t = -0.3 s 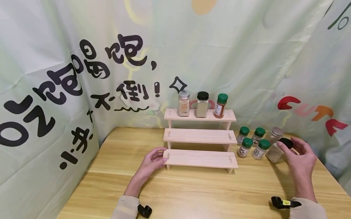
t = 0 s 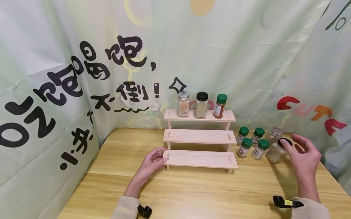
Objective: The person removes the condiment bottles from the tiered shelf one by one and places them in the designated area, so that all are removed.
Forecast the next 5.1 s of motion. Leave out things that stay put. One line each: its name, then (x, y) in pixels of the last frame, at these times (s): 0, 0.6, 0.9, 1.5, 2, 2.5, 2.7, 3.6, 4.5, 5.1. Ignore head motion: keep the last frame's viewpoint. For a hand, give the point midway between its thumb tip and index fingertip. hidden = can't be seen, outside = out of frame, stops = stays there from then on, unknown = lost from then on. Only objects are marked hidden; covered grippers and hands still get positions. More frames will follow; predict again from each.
right hand: (292, 138) (278, 134) (265, 135) (244, 134) (236, 127) (233, 117) (233, 112) (226, 96) (226, 99) (227, 102)

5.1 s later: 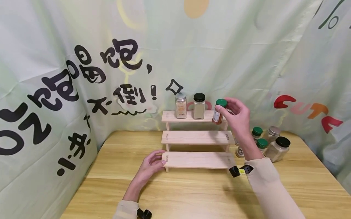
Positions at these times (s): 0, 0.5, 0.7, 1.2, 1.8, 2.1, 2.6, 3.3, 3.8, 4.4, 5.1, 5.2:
green-capped bottle of red spice: (219, 111) (220, 119) (221, 122) (222, 130) (227, 141) (229, 144) (233, 148) (243, 152) (245, 155) (246, 158) stops
right hand: (224, 103) (225, 111) (226, 113) (227, 122) (232, 133) (234, 136) (239, 141) (250, 146) (251, 149) (252, 152) stops

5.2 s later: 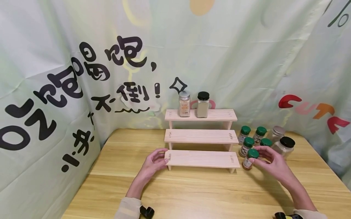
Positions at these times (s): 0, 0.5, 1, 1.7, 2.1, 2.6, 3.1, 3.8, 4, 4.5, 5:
slim black-lidded jar of pale powder: (203, 105) (203, 105) (203, 105) (203, 105) (203, 105) (203, 105) (203, 105) (203, 105) (203, 106) (205, 107) (209, 114)
right hand: (257, 154) (262, 147) (248, 134) (230, 120) (224, 112) (220, 103) (213, 97) (207, 97) (206, 98) (209, 98) (213, 105)

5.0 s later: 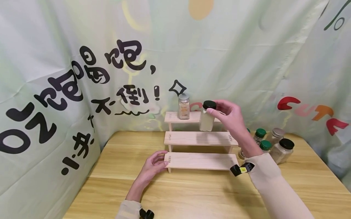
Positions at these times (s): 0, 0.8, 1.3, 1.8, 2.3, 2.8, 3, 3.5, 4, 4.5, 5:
slim black-lidded jar of pale powder: (208, 116) (216, 134) (220, 143) (228, 149) (239, 148) (253, 145) (258, 144) (270, 144) (273, 149) (272, 155) (267, 159)
right hand: (212, 107) (222, 125) (228, 135) (237, 142) (248, 141) (264, 138) (271, 137) (284, 137) (284, 142) (281, 149) (276, 154)

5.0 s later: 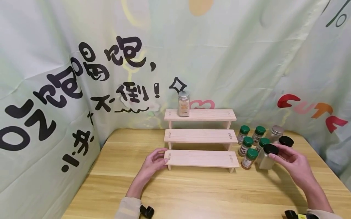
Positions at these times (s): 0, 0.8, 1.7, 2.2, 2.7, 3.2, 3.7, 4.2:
right hand: (275, 151) (275, 155) (281, 146) (273, 145) (260, 147) (246, 142) (231, 131) (218, 123)

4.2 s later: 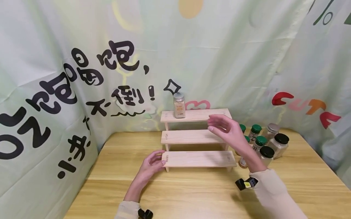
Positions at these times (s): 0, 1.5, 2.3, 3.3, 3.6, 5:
silver-lidded glass jar with orange label: (179, 105) (179, 105) (179, 105) (183, 105) (185, 106) (208, 138)
right hand: (213, 123) (188, 100) (182, 97) (186, 97) (188, 99) (212, 132)

